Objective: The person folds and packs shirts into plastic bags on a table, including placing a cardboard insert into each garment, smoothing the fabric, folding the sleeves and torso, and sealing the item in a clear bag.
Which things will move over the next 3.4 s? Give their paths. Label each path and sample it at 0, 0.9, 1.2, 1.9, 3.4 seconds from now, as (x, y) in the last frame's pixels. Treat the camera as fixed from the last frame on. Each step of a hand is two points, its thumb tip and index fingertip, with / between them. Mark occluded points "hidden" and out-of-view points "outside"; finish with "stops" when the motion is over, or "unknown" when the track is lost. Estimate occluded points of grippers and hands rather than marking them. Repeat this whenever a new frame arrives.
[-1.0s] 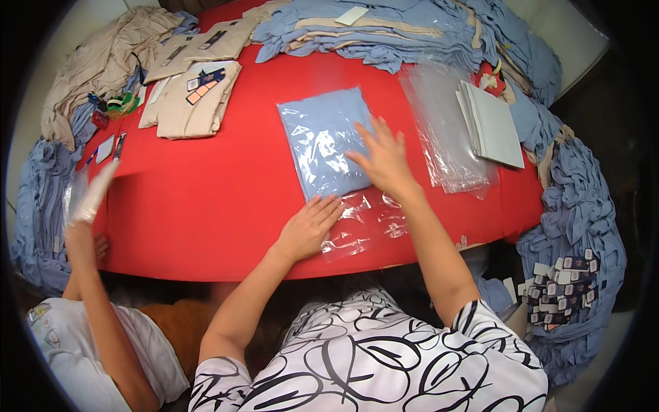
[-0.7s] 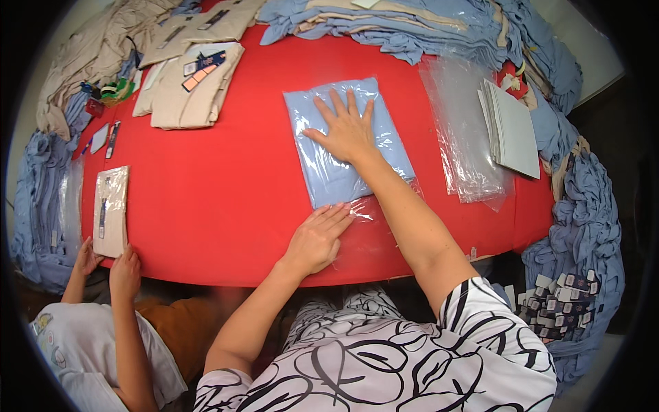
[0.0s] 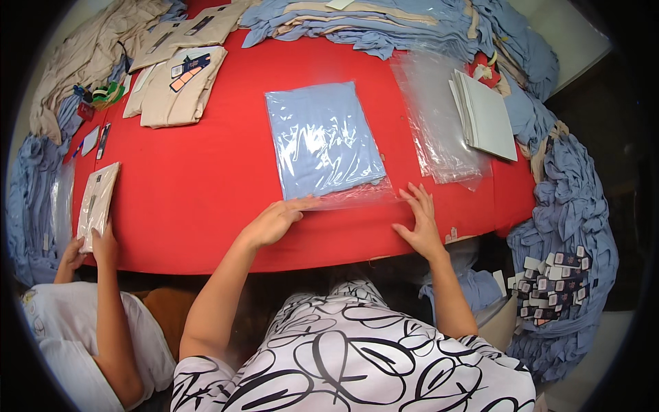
folded blue shirt in clear plastic bag: (323, 141) (323, 152) (323, 149) (323, 151) (164, 28)
left hand: (296, 217)/(317, 205) (273, 170)/(263, 159) (308, 194)/(303, 166) (344, 190)/(331, 161) (143, 13)/outside
right hand: (402, 222)/(401, 196) (373, 144)/(387, 138) (323, 192)/(324, 163) (358, 149)/(366, 136) (385, 152)/(382, 148)

